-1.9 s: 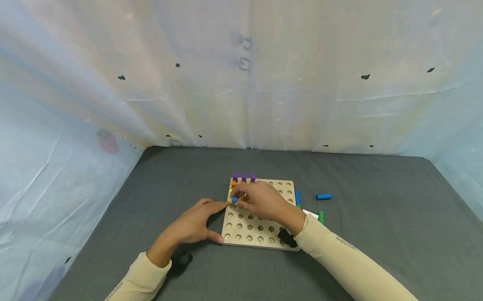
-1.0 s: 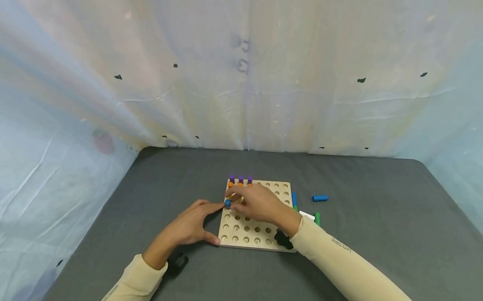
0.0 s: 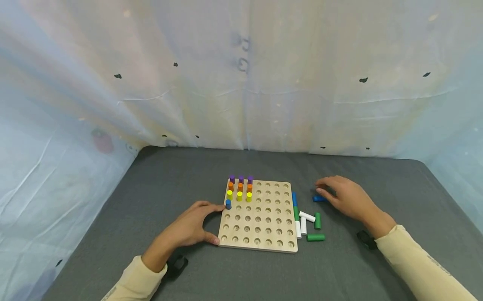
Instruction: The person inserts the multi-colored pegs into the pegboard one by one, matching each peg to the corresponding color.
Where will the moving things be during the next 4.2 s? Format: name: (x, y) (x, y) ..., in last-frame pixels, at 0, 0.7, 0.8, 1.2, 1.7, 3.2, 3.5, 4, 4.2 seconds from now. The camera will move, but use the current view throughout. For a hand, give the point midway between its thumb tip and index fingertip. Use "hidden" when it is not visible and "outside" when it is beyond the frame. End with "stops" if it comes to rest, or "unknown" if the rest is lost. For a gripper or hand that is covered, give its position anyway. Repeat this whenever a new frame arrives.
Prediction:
blue peg: (320, 199) (320, 198) (320, 198) (319, 199) (317, 198) (312, 189) (297, 190) (268, 198) (256, 199)
right hand: (315, 190) (316, 199) (315, 199) (313, 201) (313, 199) (308, 192) (292, 193) (263, 201) (250, 201)

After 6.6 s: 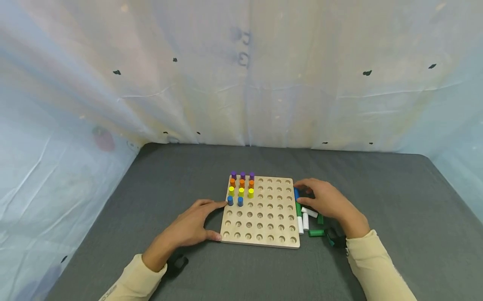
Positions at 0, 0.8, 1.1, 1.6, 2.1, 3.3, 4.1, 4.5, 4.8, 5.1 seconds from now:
blue peg: (297, 194) (299, 190) (300, 190) (301, 191) (300, 192) (298, 187) (297, 184) (290, 182) (273, 187) (259, 191)
right hand: (293, 193) (296, 190) (296, 190) (297, 192) (295, 194) (293, 188) (293, 187) (286, 184) (269, 188) (255, 192)

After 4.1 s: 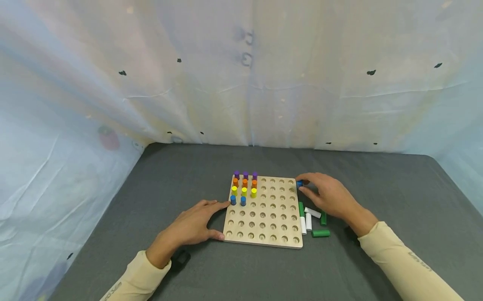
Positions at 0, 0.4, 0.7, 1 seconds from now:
blue peg: (300, 184) (292, 182) (275, 187) (262, 191)
right hand: (296, 187) (289, 184) (272, 188) (258, 192)

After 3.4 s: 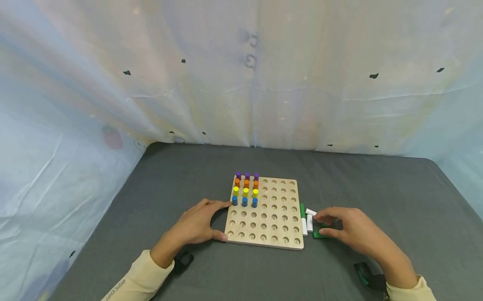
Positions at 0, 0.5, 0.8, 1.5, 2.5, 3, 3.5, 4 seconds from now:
green peg: (320, 235) (321, 232) (320, 231) (321, 220) (318, 223) (311, 216) (276, 212) (248, 204)
right hand: (315, 228) (315, 237) (313, 237) (317, 224) (315, 227) (305, 221) (271, 215) (243, 208)

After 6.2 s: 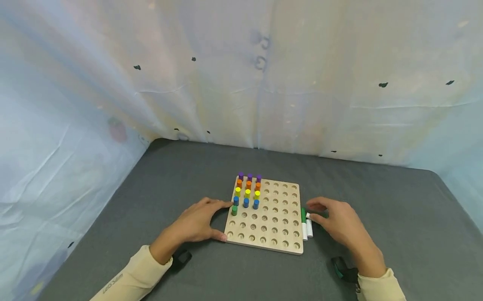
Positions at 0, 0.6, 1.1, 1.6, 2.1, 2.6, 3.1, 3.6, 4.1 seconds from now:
green peg: (324, 225) (325, 227) (324, 227) (328, 227) (330, 226) (326, 216) (320, 213) (297, 210) (262, 206)
right hand: (305, 212) (312, 222) (313, 228) (319, 232) (321, 231) (321, 218) (317, 216) (292, 213) (258, 211)

